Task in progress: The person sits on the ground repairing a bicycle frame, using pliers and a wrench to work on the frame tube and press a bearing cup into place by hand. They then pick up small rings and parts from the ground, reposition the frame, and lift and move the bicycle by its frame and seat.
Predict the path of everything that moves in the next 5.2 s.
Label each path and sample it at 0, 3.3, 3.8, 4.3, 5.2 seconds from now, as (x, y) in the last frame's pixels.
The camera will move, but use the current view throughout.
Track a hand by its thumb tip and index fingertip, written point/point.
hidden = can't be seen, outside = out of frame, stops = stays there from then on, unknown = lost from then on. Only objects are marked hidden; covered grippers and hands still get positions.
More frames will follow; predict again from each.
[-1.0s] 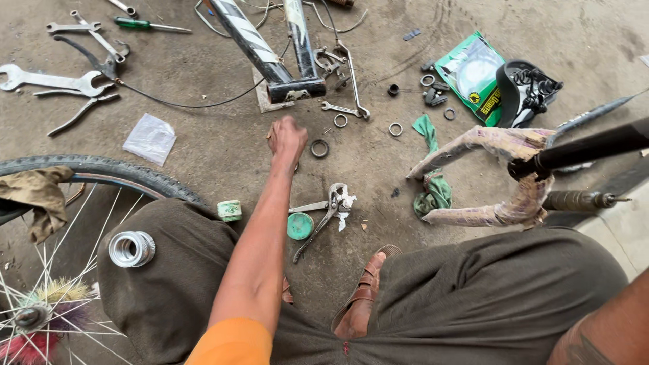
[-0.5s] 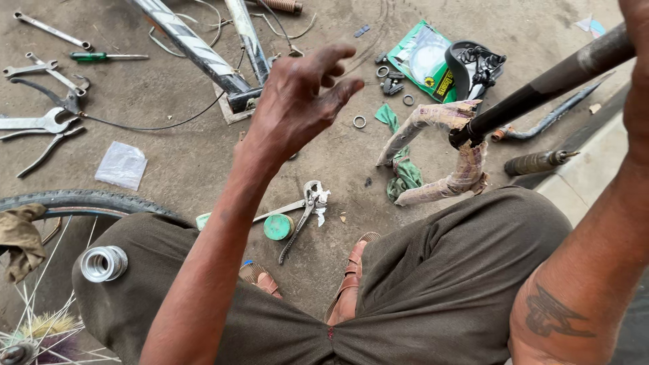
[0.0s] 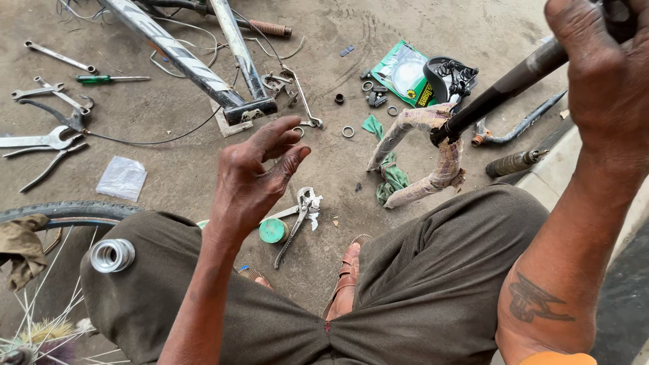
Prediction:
silver bearing cup: (107, 255) (140, 273) hidden hidden (215, 324)
silver bearing cup: (124, 253) (124, 253) (124, 253) (124, 253) (229, 192)
left hand: (305, 154)/(298, 120) (141, 279)/(108, 263) (156, 266)/(136, 252) (168, 269)/(153, 257) (178, 307)/(186, 297)

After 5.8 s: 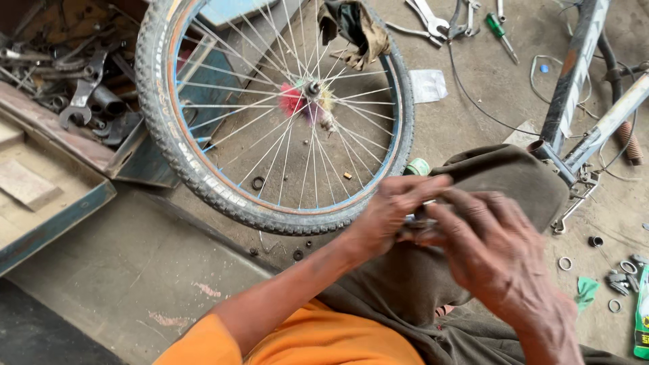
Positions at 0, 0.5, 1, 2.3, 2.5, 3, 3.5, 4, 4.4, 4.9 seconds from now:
blue and black bicycle frame with rear wheel and seat: (583, 66) (583, 66) (583, 66) outside outside outside outside outside outside outside
left hand: (437, 179)/(451, 192) (211, 269)/(201, 267) (241, 179)/(234, 173) (563, 162)/(621, 150) (611, 120)/outside (569, 237)/outside outside outside (590, 79)/outside (552, 111)/(568, 28)
right hand: (438, 240)/(441, 207) (574, 224)/(590, 205) outside outside outside outside/(625, 148) outside outside outside outside

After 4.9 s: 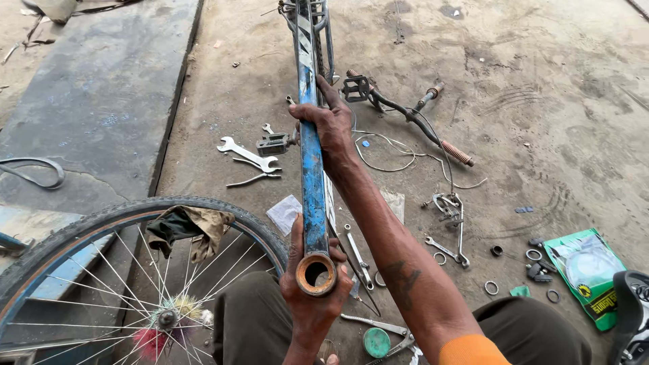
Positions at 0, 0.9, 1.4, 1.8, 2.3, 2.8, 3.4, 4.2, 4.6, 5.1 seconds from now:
blue and black bicycle frame with rear wheel and seat: (307, 71) (307, 153) (317, 140) (323, 129) (337, 132) (342, 112) (322, 115) (316, 79) (324, 79) (322, 88)
left hand: (339, 267)/(296, 219) (353, 270)/(302, 216) (365, 250)/(321, 188) (376, 252)/(339, 196) (391, 253)/(357, 195) (390, 194)/(349, 133) (307, 234)/(275, 167) (270, 286)/(226, 207) (269, 312)/(222, 235) (320, 325)/(290, 272)
right hand: (294, 114)/(315, 78) (306, 109)/(316, 81) (319, 83)/(317, 80) (329, 82)/(329, 63) (347, 102)/(354, 75) (371, 91)/(351, 85) (325, 176)/(318, 146) (294, 204)/(279, 172) (293, 224)/(279, 190) (314, 158)/(318, 143)

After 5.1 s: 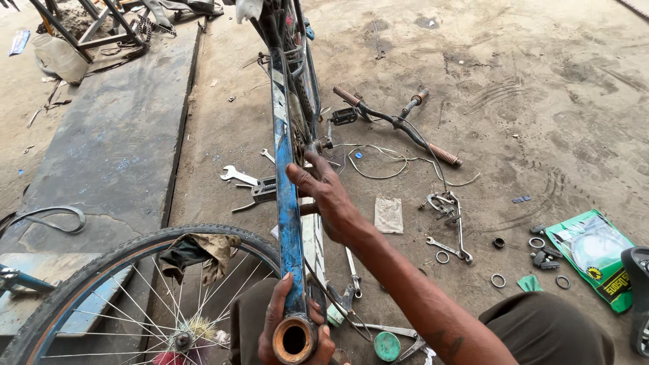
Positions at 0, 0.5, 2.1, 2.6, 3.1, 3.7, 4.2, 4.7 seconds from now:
blue and black bicycle frame with rear wheel and seat: (287, 112) (310, 116) (304, 103) (297, 116) (297, 92) (292, 59) (276, 22) outside
left hand: (320, 327)/(287, 279) (366, 317)/(323, 275) unknown
right hand: (296, 172)/(303, 159) (312, 210)/(326, 175) (293, 226)/(317, 195) (290, 232)/(314, 203) (338, 271)/(355, 257) unknown

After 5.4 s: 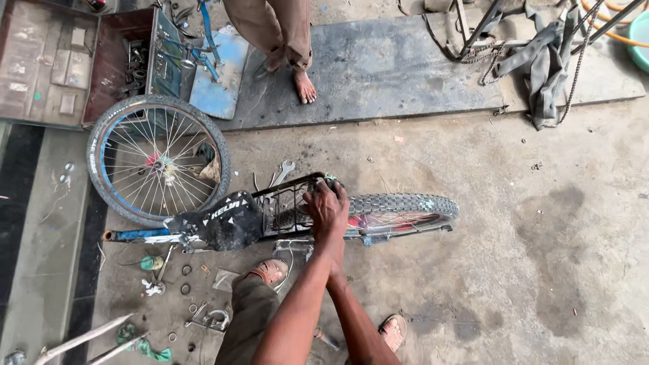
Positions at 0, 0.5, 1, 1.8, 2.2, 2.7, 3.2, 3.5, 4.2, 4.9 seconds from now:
blue and black bicycle frame with rear wheel and seat: (279, 218) (282, 214) (275, 221) (277, 227) (275, 231) (284, 222) (284, 218) (278, 218) (271, 221) (273, 224)
left hand: (340, 184)/(327, 188) (343, 172)/(334, 186) (338, 179)/(330, 188) (331, 187)/(332, 206) (334, 183)/(328, 196) (332, 170)/(325, 190) (327, 176)/(327, 195) (333, 175)/(334, 191) (345, 172)/(336, 177) (343, 164)/(342, 177)
right hand: (310, 228)/(315, 214) (362, 213)/(371, 190) (338, 223)/(341, 222) (341, 239)/(342, 235) (345, 233)/(344, 231) (375, 265)/(375, 257) (390, 260)/(389, 253) (360, 232)/(368, 214) (352, 234)/(349, 226) (363, 244)/(365, 235)

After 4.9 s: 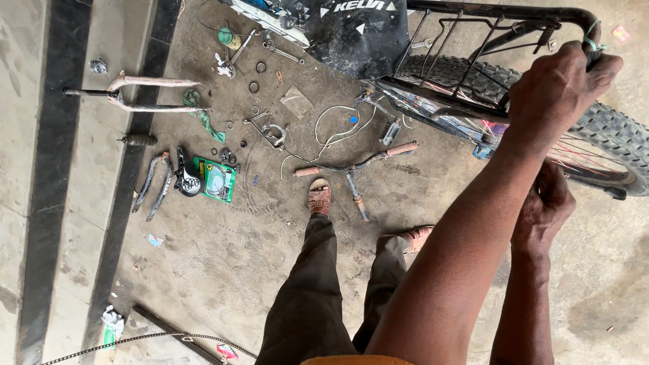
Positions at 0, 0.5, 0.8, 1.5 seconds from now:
blue and black bicycle frame with rear wheel and seat: (421, 71) (421, 64) (418, 56) (417, 58)
left hand: outside/(604, 50) (645, 35)/(598, 60) (634, 47)/(585, 68) (596, 70)/(565, 85)
right hand: (525, 167)/(532, 157) (529, 167)/(534, 156) (541, 153)/(544, 136) (505, 164)/(511, 148)

